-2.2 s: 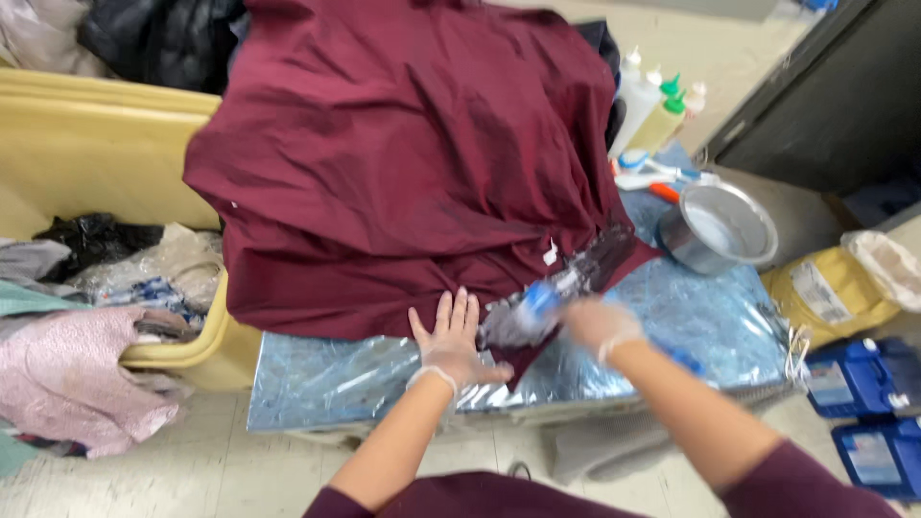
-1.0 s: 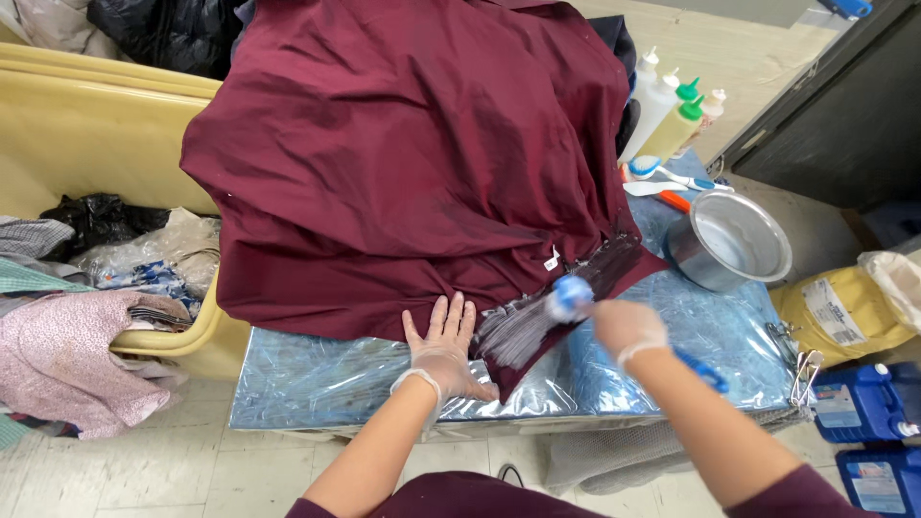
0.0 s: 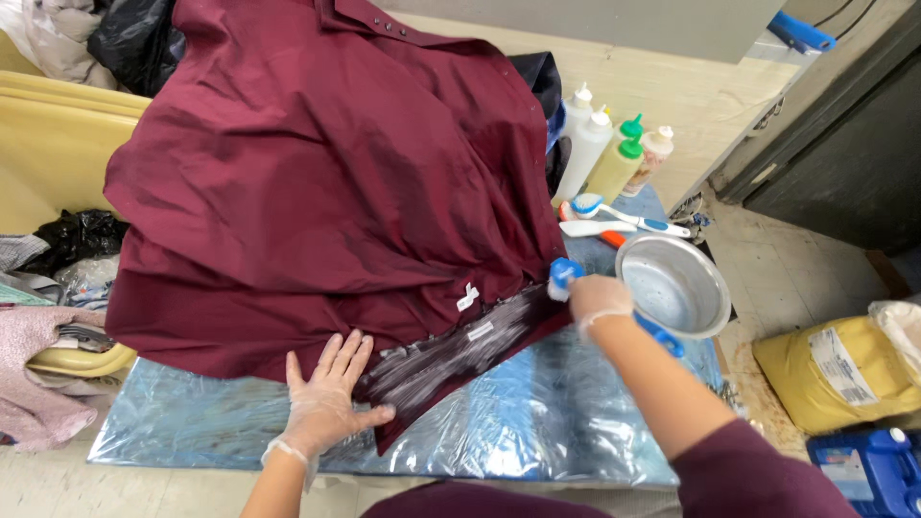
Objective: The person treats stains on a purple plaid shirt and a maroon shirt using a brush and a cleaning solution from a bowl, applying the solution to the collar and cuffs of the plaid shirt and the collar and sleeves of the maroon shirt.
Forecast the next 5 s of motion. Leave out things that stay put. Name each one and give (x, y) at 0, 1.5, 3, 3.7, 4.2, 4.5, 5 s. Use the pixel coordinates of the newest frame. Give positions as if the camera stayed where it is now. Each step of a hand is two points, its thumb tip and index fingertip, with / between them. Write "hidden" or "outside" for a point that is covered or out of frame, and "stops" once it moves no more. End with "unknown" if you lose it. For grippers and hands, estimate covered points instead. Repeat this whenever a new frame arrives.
blue long-handled scrub brush: (616, 309) (691, 311) (499, 412) (544, 357) (507, 368) (532, 371) (595, 345)
right hand: (588, 313)/(568, 301) (657, 288)/(620, 267) (484, 393)/(447, 366) (516, 357)/(485, 339) (467, 368)/(455, 354) (511, 365)/(490, 346) (557, 323)/(558, 329)

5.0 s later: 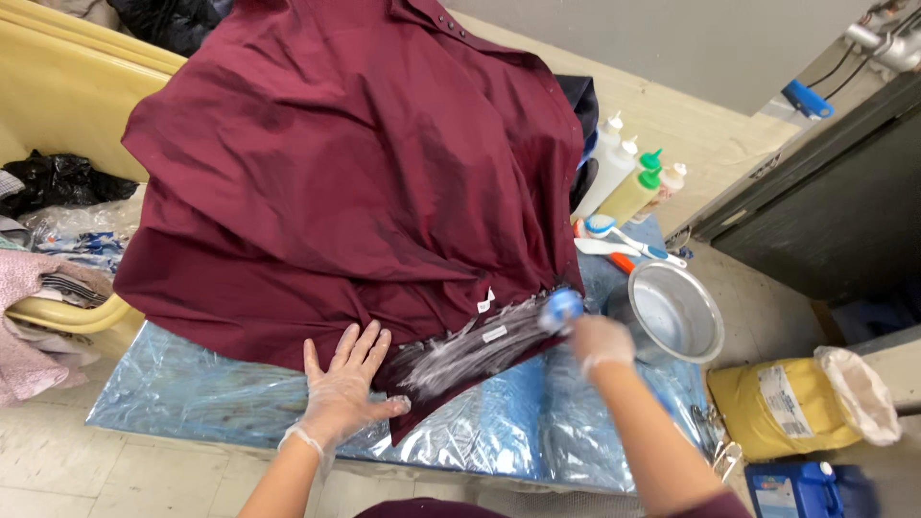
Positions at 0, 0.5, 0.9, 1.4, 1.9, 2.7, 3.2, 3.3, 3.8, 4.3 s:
blue long-handled scrub brush: (612, 357) (616, 370) (620, 337) (606, 344) (514, 388) (487, 402) (667, 326) (717, 312) (756, 318) (606, 305)
left hand: (407, 403)/(388, 329) (406, 404)/(388, 329) (408, 401)/(389, 327) (407, 402)/(387, 328) (381, 428)/(376, 337) (376, 436)/(371, 343) (378, 398)/(385, 355) (378, 398)/(388, 364) (386, 393)/(402, 371) (433, 394)/(412, 339)
right hand: (577, 332)/(575, 338) (590, 360)/(578, 348) (597, 322)/(584, 320) (573, 333)/(566, 338) (480, 376)/(458, 363) (466, 387)/(451, 383) (620, 287)/(599, 276) (661, 273)/(648, 263) (698, 287)/(675, 278) (590, 299)/(563, 274)

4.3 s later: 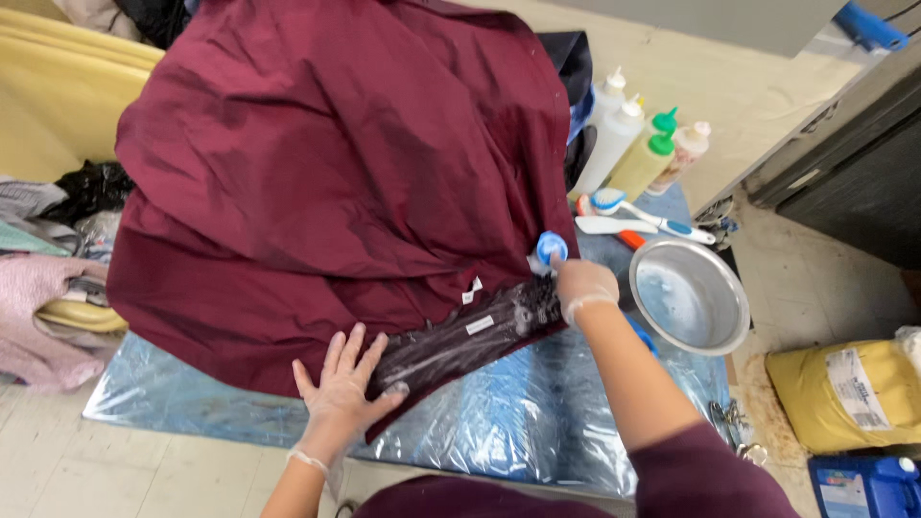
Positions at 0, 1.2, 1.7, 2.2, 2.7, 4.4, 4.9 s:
maroon button-up shirt: (353, 199) (353, 199) (353, 199) (353, 199) (353, 199) (397, 217) (408, 302)
blue long-handled scrub brush: (597, 296) (522, 352) (503, 359) (542, 371) (584, 336) (642, 293) (642, 293)
left hand: (403, 394)/(384, 337) (392, 407)/(372, 334) (360, 423)/(344, 327) (359, 425)/(336, 325) (354, 420)/(355, 334) (5, 365)/(27, 335) outside
right hand: (578, 290)/(551, 263) (497, 350)/(467, 326) (472, 359)/(462, 344) (494, 349)/(495, 357) (559, 321)/(528, 299) unknown

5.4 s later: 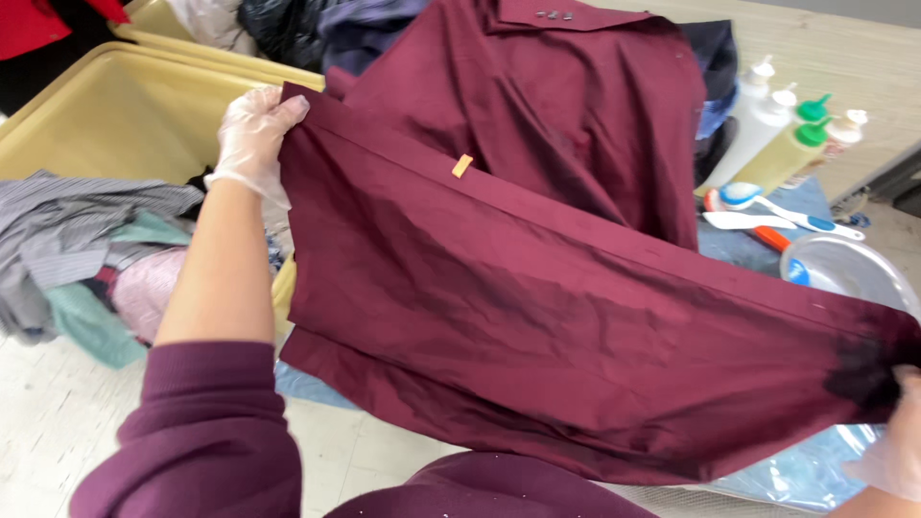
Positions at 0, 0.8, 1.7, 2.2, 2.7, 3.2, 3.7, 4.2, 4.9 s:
maroon button-up shirt: (547, 273) (496, 252) (563, 238) (631, 316) (562, 245) (517, 324) (532, 323) (415, 302) outside
left hand: (291, 206)/(303, 101) (549, 132)/(563, 123) (899, 293)/(874, 254) (660, 229)/(621, 192) outside (238, 319)/(259, 309) (325, 343)/(333, 331) (471, 365)/(447, 294) outside
right hand: (902, 371)/(901, 365) (706, 326)/(710, 308) (913, 302)/(902, 277) outside outside (734, 455)/(703, 414) (739, 406)/(782, 403) (496, 416)/(475, 319) (317, 431)/(313, 420)

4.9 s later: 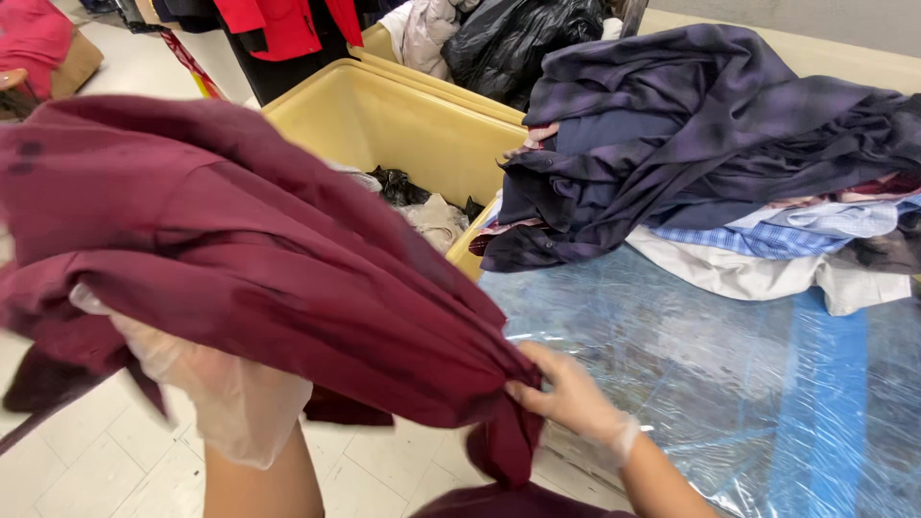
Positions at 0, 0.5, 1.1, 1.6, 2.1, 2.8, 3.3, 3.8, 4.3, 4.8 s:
maroon button-up shirt: (245, 252) (411, 237) (607, 286) (592, 295) (595, 293) (597, 281) stops
left hand: (67, 304)/(150, 195) (424, 152)/(388, 112) (911, 421)/(862, 371) (794, 435)/(825, 395) (824, 444)/(843, 427) (848, 461)/(864, 446) (792, 471)/(799, 431) (768, 464)/(769, 442) (784, 464)/(783, 440) (786, 465)/(777, 446)
right hand: (515, 384)/(512, 374) (786, 491)/(769, 431) (861, 434)/(850, 427) (859, 471)/(840, 437) outside outside outside outside/(860, 437) outside outside

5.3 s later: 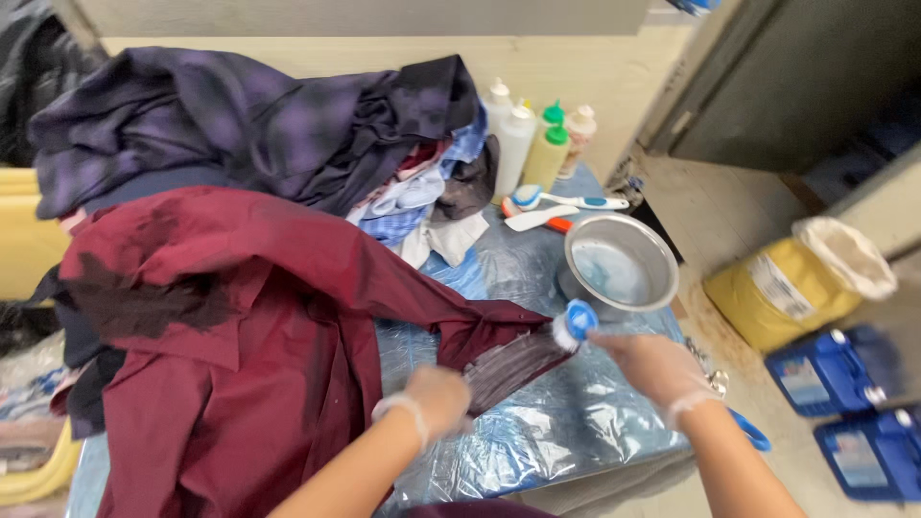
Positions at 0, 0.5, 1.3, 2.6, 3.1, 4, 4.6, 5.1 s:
maroon button-up shirt: (252, 345) (243, 360) (265, 378) (270, 367) (287, 390) (306, 386) (319, 369) (322, 364)
blue long-handled scrub brush: (665, 376) (677, 283) (614, 349) hidden (628, 298) stops
left hand: (476, 417)/(454, 407) (570, 320)/(572, 315) (458, 432)/(468, 428) (28, 508)/outside (262, 405)/(276, 381) (300, 458)/(291, 426) (245, 340)/(196, 344) (203, 360)/(132, 392)
right hand: (614, 344)/(590, 335) (638, 267)/(615, 272) (578, 344)/(540, 332) (468, 299)/(452, 283) (428, 375)/(424, 336) (456, 399)/(427, 420) (449, 402)/(426, 358) (451, 418)/(431, 358)

